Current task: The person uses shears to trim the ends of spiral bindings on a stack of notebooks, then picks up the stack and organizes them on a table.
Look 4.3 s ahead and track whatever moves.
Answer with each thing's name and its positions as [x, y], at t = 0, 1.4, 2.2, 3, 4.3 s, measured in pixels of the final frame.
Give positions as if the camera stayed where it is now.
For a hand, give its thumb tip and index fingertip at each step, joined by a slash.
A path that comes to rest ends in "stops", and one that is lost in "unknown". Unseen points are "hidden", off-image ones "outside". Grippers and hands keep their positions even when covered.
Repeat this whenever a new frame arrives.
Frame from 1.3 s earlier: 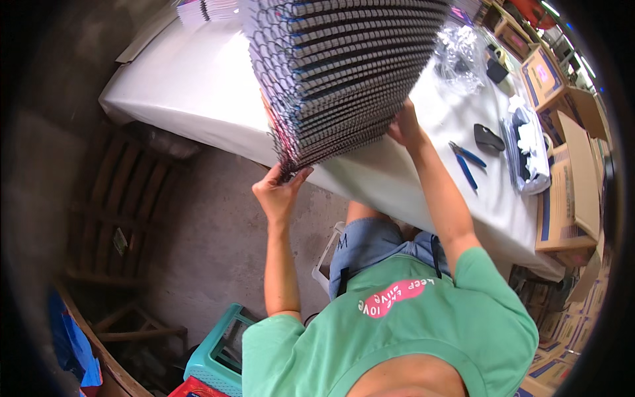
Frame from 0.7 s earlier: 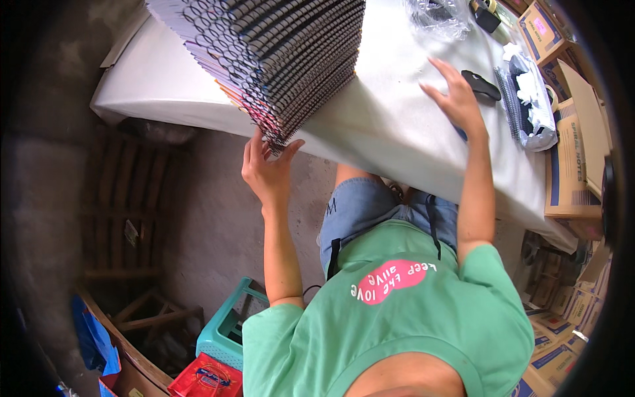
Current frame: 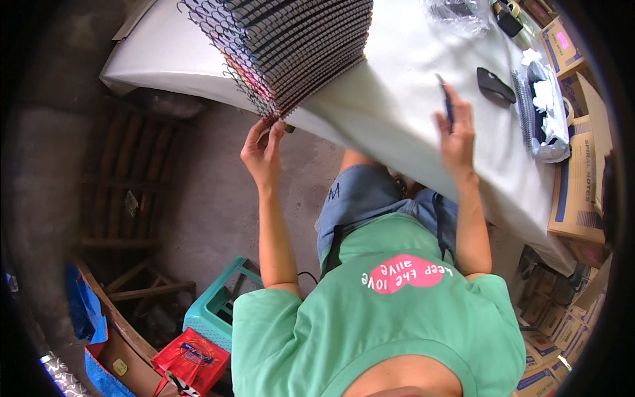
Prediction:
blue-handled cutting shears: [447, 102] [304, 127] [307, 125] [306, 122] [305, 119]
left hand: [276, 122]/[273, 119] [272, 118]/[271, 114] [271, 118]/[272, 114] [269, 121]/[271, 117] [262, 111]/[264, 109]
right hand: [433, 111]/[444, 85] [316, 141]/[320, 120] [315, 140]/[316, 121] [316, 129]/[313, 119] [314, 134]/[307, 113]

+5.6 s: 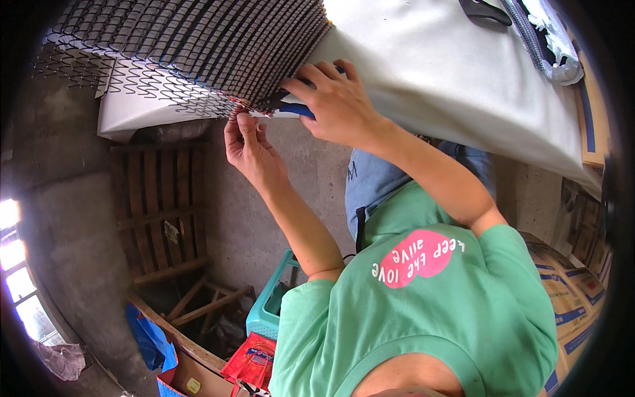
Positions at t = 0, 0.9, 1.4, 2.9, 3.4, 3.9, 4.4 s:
blue-handled cutting shears: [286, 105] [288, 104] [283, 108] [273, 99] [270, 95] [275, 92] [268, 91]
bunch of black spiral offcuts: [241, 136] [242, 137] [241, 139] [236, 132] [231, 134] stops
left hand: [236, 117]/[240, 111] [239, 117]/[244, 113] [240, 118]/[240, 113] [235, 112]/[233, 107] [233, 113]/[223, 108] [229, 117]/[215, 109] [234, 115]/[221, 104]
right hand: [306, 113]/[285, 85] [308, 110]/[290, 88] [304, 113]/[289, 95] [292, 107]/[279, 88] [284, 100]/[271, 81] [289, 101]/[274, 74] [284, 98]/[270, 74]

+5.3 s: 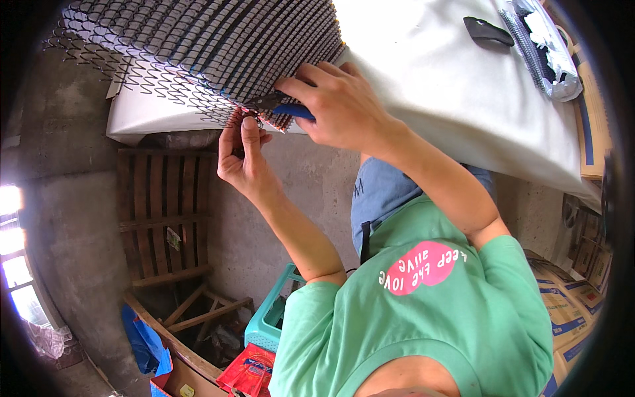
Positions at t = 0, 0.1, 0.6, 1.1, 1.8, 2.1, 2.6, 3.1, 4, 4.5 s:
blue-handled cutting shears: [282, 105] [282, 106] [279, 99] [284, 100] [270, 99] [281, 103] [495, 109] [490, 104] [279, 93] [279, 97]
bunch of black spiral offcuts: [242, 139] [242, 139] [241, 135] [240, 133] [232, 132] [227, 153] outside hidden hidden hidden
left hand: [246, 119]/[240, 110] [245, 119]/[238, 112] [236, 124]/[232, 113] [235, 123]/[235, 115] [223, 122]/[222, 110] [214, 150]/[212, 138] outside outside [206, 106]/[205, 101] [203, 110]/[200, 106]
right hand: [304, 112]/[282, 87] [303, 111]/[281, 88] [294, 109]/[281, 81] [306, 105]/[282, 81] [285, 108]/[276, 83] [292, 116]/[280, 84] [490, 118]/[500, 92] [489, 115]/[495, 87] [296, 105]/[271, 70] [291, 107]/[278, 81]

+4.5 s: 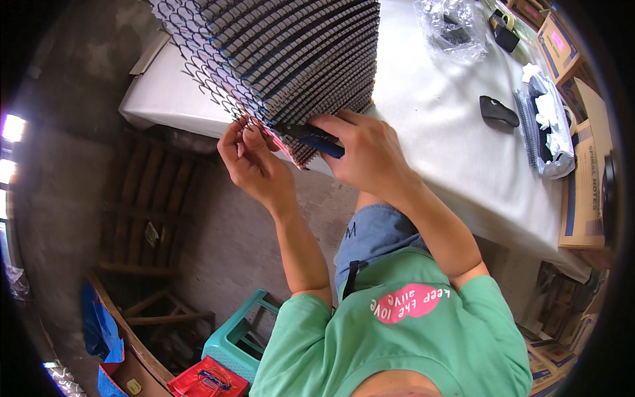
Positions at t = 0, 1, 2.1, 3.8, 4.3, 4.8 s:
blue-handled cutting shears: [312, 137] [310, 119] [315, 114] [304, 95] [294, 100] [289, 89]
bunch of black spiral offcuts: hidden [253, 150] [260, 164] [245, 148] [231, 132] [228, 135]
left hand: [244, 128]/[238, 122] [257, 132]/[248, 124] [239, 160]/[242, 141] [215, 130]/[232, 108] [244, 96]/[241, 95] [235, 101]/[232, 92]
right hand: [319, 149]/[315, 123] [322, 137]/[319, 101] [330, 136]/[324, 95] [323, 115]/[313, 75] [314, 119]/[305, 86] [313, 106]/[306, 68]

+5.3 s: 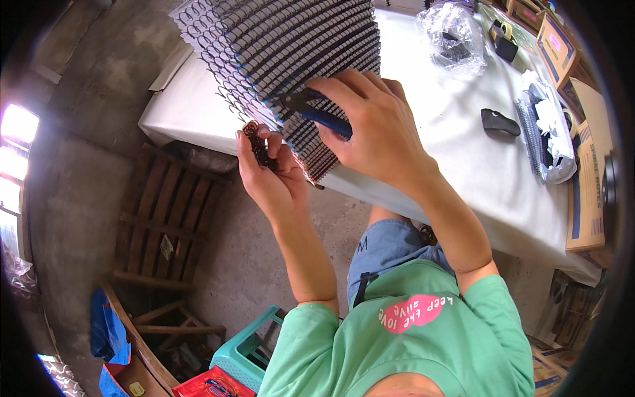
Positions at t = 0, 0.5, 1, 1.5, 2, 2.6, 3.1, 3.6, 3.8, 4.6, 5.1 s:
blue-handled cutting shears: [311, 106] [294, 107] [296, 108] [311, 93] [297, 96] [344, 97] [516, 195] [503, 175] [411, 127] [293, 90] [288, 81]
bunch of black spiral offcuts: [259, 146] [236, 137] [236, 135] [237, 136] [235, 138] [291, 166] [448, 51] hidden hidden hidden hidden
left hand: [235, 137]/[252, 123] [240, 112]/[237, 103] [243, 106]/[233, 98] [243, 103]/[228, 100] [243, 107]/[235, 105] [266, 163]/[280, 139] [431, 35]/[446, 34] [353, 146]/[322, 105] [223, 102]/[188, 98] [231, 89]/[222, 80] [230, 90]/[227, 81]
right hand: [326, 125]/[317, 92] [314, 121]/[305, 89] [323, 113]/[308, 90] [328, 115]/[318, 73] [318, 115]/[309, 75] [349, 110]/[345, 77] [506, 195]/[516, 182] [495, 187]/[500, 161] [423, 149]/[417, 104] [320, 111]/[305, 76] [312, 103]/[299, 62]

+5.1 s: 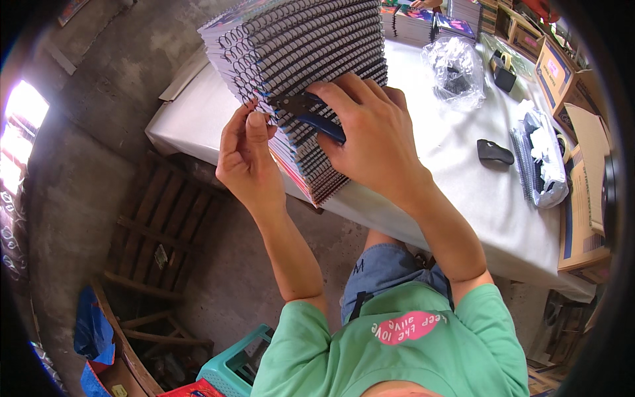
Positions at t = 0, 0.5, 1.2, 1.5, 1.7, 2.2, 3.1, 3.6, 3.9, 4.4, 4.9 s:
blue-handled cutting shears: [306, 110] [317, 105] [305, 99] [310, 100] [308, 84] [304, 92] [305, 74] [297, 76] [315, 80] [304, 65] [301, 73]
bunch of black spiral offcuts: hidden [242, 145] hidden hidden hidden hidden hidden [222, 104] [222, 108] [224, 112] [232, 119]
left hand: [253, 113]/[249, 103] [230, 142]/[239, 132] [238, 83]/[253, 101] [237, 84]/[250, 101] [237, 84]/[250, 100] [240, 93]/[253, 110] [213, 78]/[223, 71] [235, 61]/[233, 65] [233, 64]/[232, 67] [234, 67]/[238, 68] [239, 71]/[233, 70]
right hand: [326, 132]/[318, 94] [333, 125]/[323, 90] [323, 121]/[318, 88] [331, 119]/[322, 86] [329, 105]/[323, 67] [331, 113]/[315, 78] [323, 97]/[316, 54] [323, 98]/[311, 59] [331, 100]/[318, 59] [320, 90]/[318, 45] [313, 96]/[309, 55]

